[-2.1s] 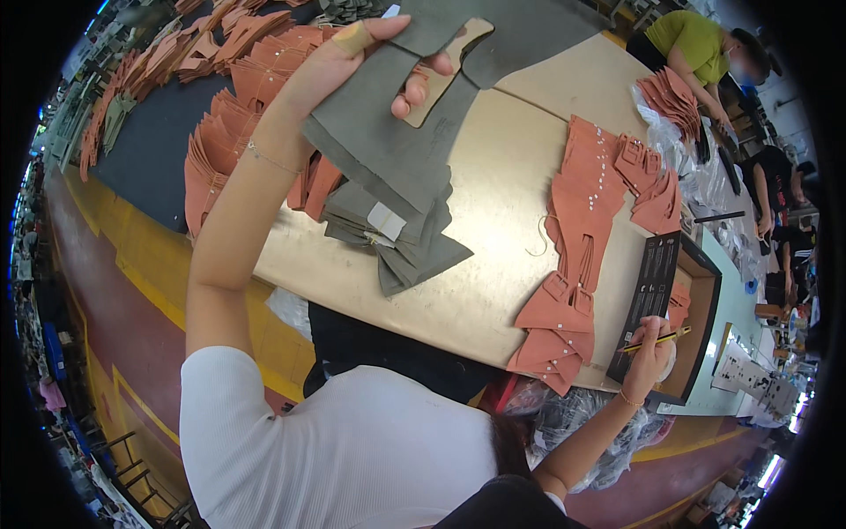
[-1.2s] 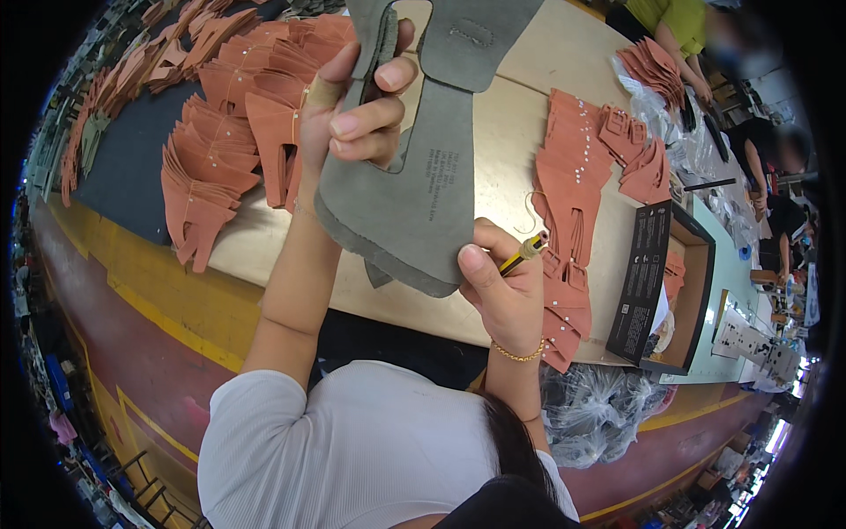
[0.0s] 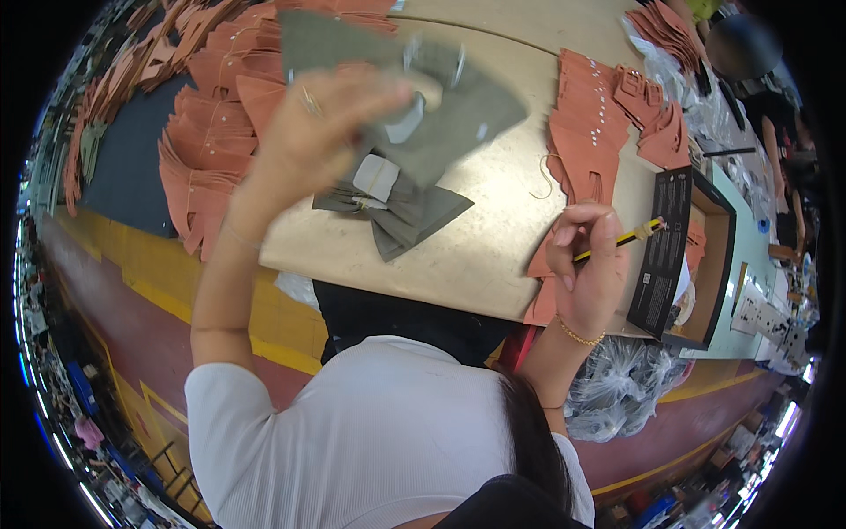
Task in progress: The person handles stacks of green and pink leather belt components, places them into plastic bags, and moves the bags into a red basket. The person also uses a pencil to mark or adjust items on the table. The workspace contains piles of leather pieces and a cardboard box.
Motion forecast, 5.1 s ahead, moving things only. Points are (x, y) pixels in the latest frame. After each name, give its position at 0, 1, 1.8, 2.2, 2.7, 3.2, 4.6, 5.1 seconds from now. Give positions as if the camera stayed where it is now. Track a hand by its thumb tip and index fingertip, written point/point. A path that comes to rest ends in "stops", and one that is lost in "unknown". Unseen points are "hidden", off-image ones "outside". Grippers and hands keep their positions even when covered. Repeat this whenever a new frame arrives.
green leather pieces with buckles: (403, 95) (406, 139) (464, 170) stops
yellow pencil: (619, 241) (679, 269) hidden hidden hidden hidden hidden hidden
left hand: (354, 135)/(393, 99) (375, 176)/(394, 141) (420, 224)/(412, 173) (252, 261)/(231, 240) (321, 304)/(320, 294) (339, 261)/(339, 256) (332, 255)/(334, 251) (336, 280)/(338, 273)
right hand: (607, 215)/(565, 213) (679, 268)/(690, 256) (645, 454)/(662, 440) (572, 329)/(576, 298) (295, 273)/(274, 250) (327, 278)/(292, 263) (320, 260)/(286, 243) (315, 308)/(306, 301)

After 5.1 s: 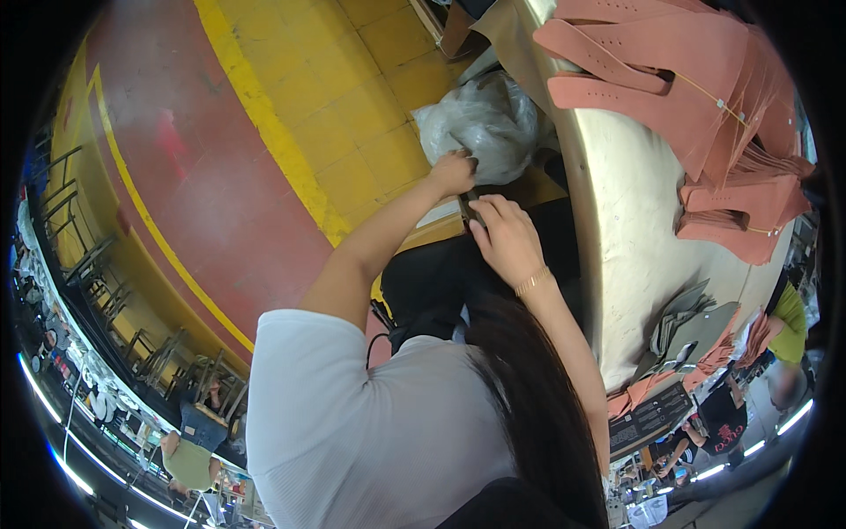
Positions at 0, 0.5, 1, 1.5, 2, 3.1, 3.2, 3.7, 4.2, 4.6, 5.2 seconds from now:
green leather pieces with buckles: (694, 337) (694, 337) (694, 337) (694, 337) (694, 337) (667, 313) (669, 315) (665, 315) (646, 321) (654, 362) (689, 401)
tied bundle of green leather pieces: (677, 315) (677, 315) (677, 315) (677, 315) (677, 315) (677, 315) (677, 315) (677, 315) (676, 316) (684, 328) (721, 377)
clear plastic bag: hidden hidden (472, 184) (494, 207) (638, 273) (754, 326) (756, 323) (755, 315) (753, 303) (772, 342) (737, 389)
left hand: (468, 173)/(472, 167) (468, 177)/(469, 166) (470, 145)/(476, 118) (467, 122)/(470, 138) (664, 507)/(743, 158) (768, 306)/(773, 302) (767, 301)/(774, 300) (764, 293)/(771, 291) (769, 277)/(781, 281) (769, 334)/(782, 358) (728, 405)/(750, 391)
right hand: (482, 227)/(479, 207) (474, 200)/(472, 191) (465, 224)/(464, 224) (538, 309)/(531, 297) (656, 388)/(666, 388) (684, 334)/(661, 310) (688, 335)/(662, 312) (678, 343)/(663, 312) (642, 357)/(659, 324) (640, 403)/(657, 354) (688, 394)/(695, 378)

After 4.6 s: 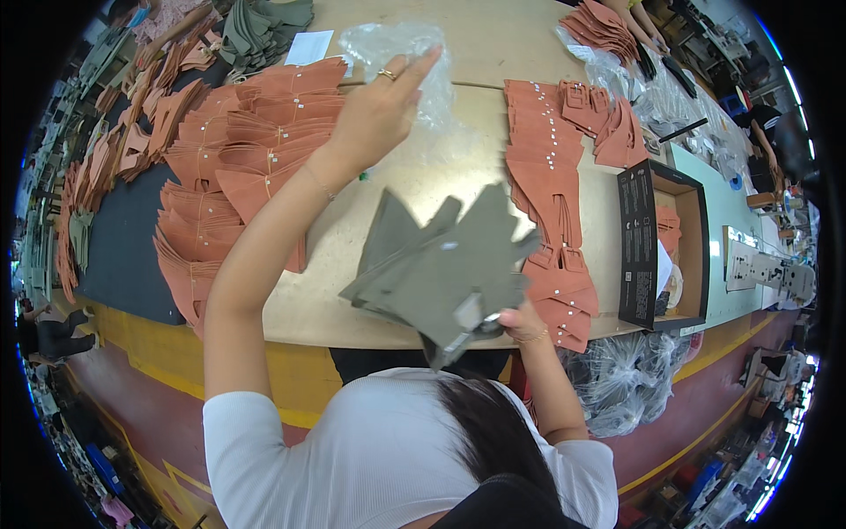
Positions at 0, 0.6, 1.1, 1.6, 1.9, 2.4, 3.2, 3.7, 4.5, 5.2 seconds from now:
green leather pieces with buckles: (452, 284) (583, 193) (631, 210) (565, 162) (512, 183) (450, 184) (450, 198) (391, 230) (448, 206) (452, 238)
tied bundle of green leather pieces: (410, 245) (569, 130) (616, 142) (577, 90) (517, 86) (477, 115) (435, 187) (383, 234) (444, 228) (449, 262)
clear plastic bag: (412, 86) (418, 188) (474, 187) (428, 186) (368, 147) (395, 79) (447, 196) (357, 201) (415, 199) (475, 223)
left hand: (409, 93)/(437, 45) (453, 196)/(473, 119) (465, 161)/(490, 103) (428, 197)/(464, 110) (385, 77)/(401, 35) (366, 112)/(417, 25) (412, 109)/(457, 22) (193, 152)/(239, 81) unknown
right hand: (499, 314)/(489, 256) (580, 195)/(576, 171) (638, 223)/(602, 165) (585, 159)/(563, 118) (513, 163)/(496, 140) (493, 188)/(525, 132) (497, 219)/(467, 146) (487, 167)/(478, 150) unknown

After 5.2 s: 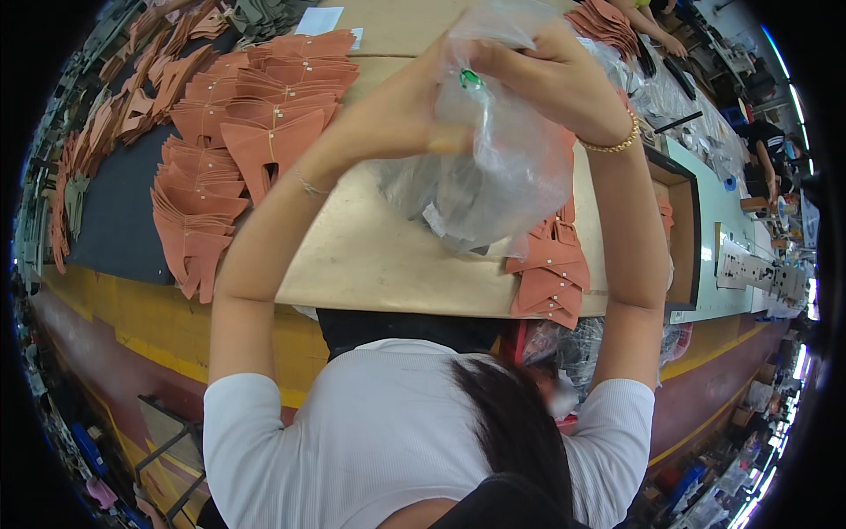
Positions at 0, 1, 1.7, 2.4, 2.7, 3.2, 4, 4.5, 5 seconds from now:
green leather pieces with buckles: (449, 192) (414, 194) (400, 200) (342, 169) (358, 172) (360, 165) (411, 206) (383, 209) (355, 197)
tied bundle of green leather pieces: (449, 192) (414, 194) (400, 200) (342, 169) (358, 172) (360, 165) (411, 206) (383, 209) (355, 197)
clear plastic bag: (476, 159) (407, 178) (403, 187) (341, 154) (354, 160) (360, 162) (410, 198) (388, 204) (356, 190)
left hand: (471, 94)/(485, 44) (488, 85)/(469, 116) (452, 125)/(464, 76) (378, 68)/(389, 51) (400, 86)/(418, 66) (342, 113)/(345, 107) (435, 138)/(434, 127) (408, 133)/(388, 115) (378, 116)/(386, 107)
right hand: (448, 56)/(433, 50) (489, 73)/(482, 36) (444, 149)/(461, 61) (416, 94)/(421, 62) (428, 92)/(423, 81) (482, 113)/(475, 102) (458, 122)/(449, 113) (441, 163)/(437, 149) (423, 139)/(403, 115)

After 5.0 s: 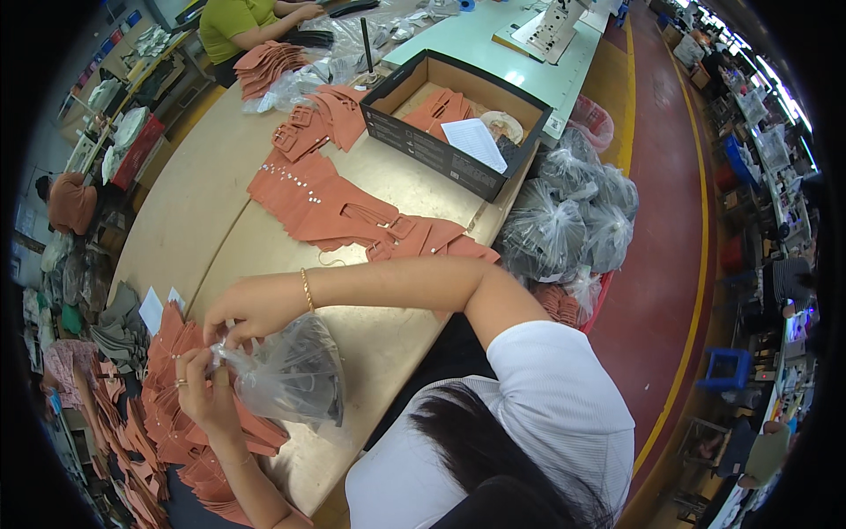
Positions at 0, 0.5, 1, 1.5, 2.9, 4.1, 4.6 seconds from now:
green leather pieces with buckles: (293, 377) (326, 371) (337, 341) (314, 363) (254, 318) hidden hidden
tied bundle of green leather pieces: (293, 377) (326, 371) (337, 341) (314, 363) (254, 318) hidden hidden
clear plastic bag: (288, 373) (319, 366) (335, 344) (318, 364) (271, 312) stops
large tied bag of green pieces: (568, 165) (568, 165) (568, 165) (568, 165) (568, 165) (568, 166) (594, 157)
left hand: (216, 358)/(209, 354) (271, 388)/(262, 397) (323, 370)/(289, 344) (244, 375)/(255, 363) (285, 382)/(299, 386) (558, 201)/(569, 176) (585, 162)/(589, 150)
right hand: (239, 343)/(219, 346) (296, 329)/(291, 321) (320, 360)/(302, 324) (327, 357)/(325, 329) (503, 243)/(501, 227) (580, 190)/(577, 177) (618, 154)/(612, 154)

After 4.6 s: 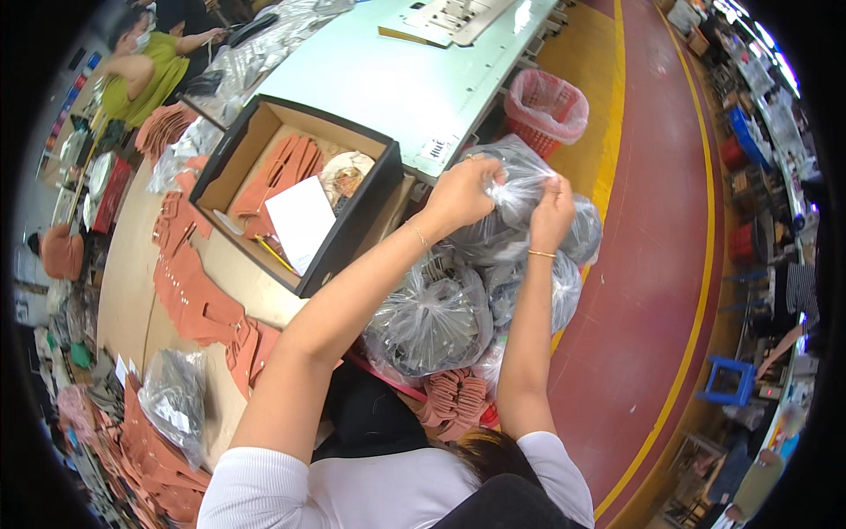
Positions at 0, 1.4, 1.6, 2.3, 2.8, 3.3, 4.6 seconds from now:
large tied bag of green pieces: (505, 192) hidden (383, 61) stops
small tied bag of green pieces: (579, 227) (588, 188) (590, 181) (417, 357) (420, 352) (426, 356) (421, 384)
bundle of pink leather pieces: (510, 152) (510, 152) (510, 152) (499, 199) (501, 203) (519, 204) (241, 435)
left hand: (488, 202)/(494, 183) (437, 115)/(437, 37) (532, 182)/(534, 91) (385, 334)/(391, 310) (387, 328)/(381, 309) (388, 334)/(387, 311) (421, 305)/(413, 287)
right hand: (553, 176)/(548, 175) (617, 166)/(626, 167) (614, 161)/(626, 157) (506, 208)/(522, 192) (497, 207)/(512, 208) (518, 206)/(521, 190) (235, 445)/(221, 418)

